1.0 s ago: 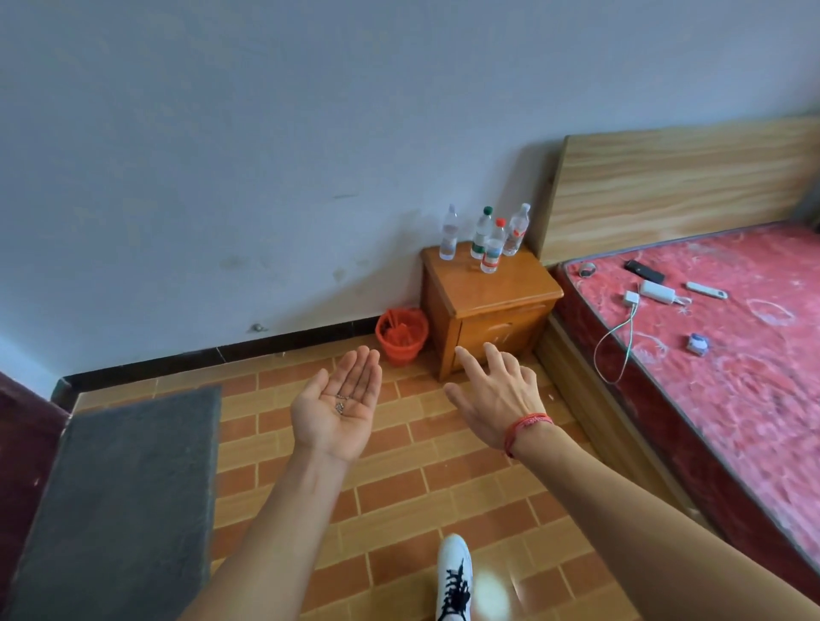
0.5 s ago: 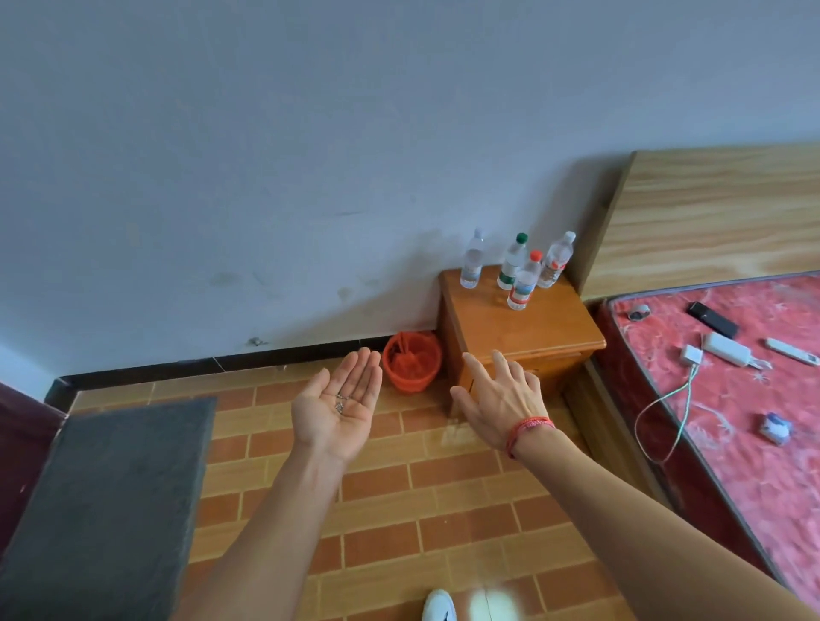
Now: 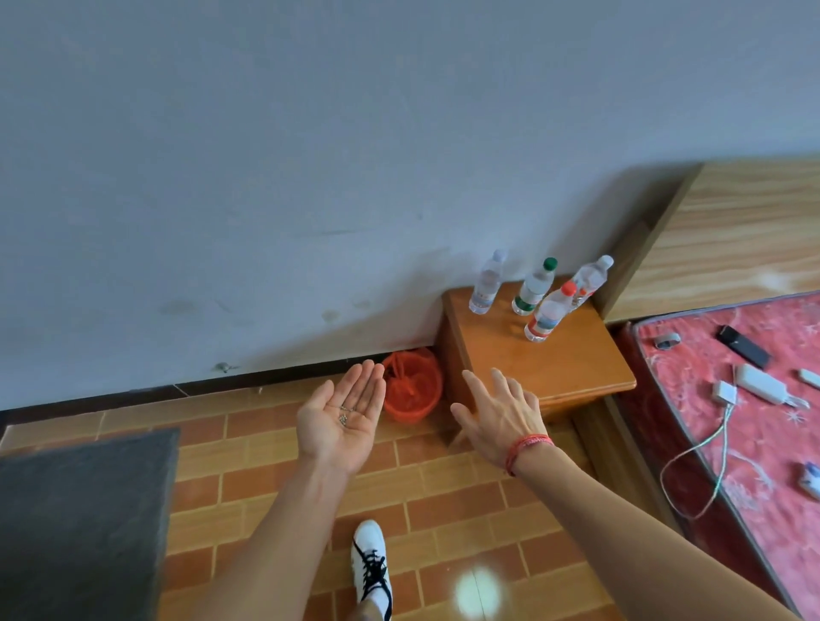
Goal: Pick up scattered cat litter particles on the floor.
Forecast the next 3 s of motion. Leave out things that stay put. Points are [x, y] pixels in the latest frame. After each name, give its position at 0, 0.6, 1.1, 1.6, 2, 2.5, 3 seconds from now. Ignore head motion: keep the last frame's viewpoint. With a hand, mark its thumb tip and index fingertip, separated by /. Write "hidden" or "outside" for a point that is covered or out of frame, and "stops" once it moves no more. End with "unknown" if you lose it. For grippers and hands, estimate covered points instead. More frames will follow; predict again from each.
small bunch of cat litter particles: [343, 417] [371, 342] [379, 362] hidden hidden hidden hidden
left hand: [342, 379]/[369, 367] [369, 318]/[389, 311] [376, 344]/[393, 341] [382, 371]/[397, 371] [383, 367]/[399, 374] [387, 359]/[406, 365] [387, 366]/[398, 373]
right hand: [456, 400]/[468, 367] [445, 336]/[454, 319] [418, 353]/[425, 343] [412, 375]/[418, 368] [417, 384]/[424, 379] [415, 379]/[422, 373] [414, 375]/[421, 369]

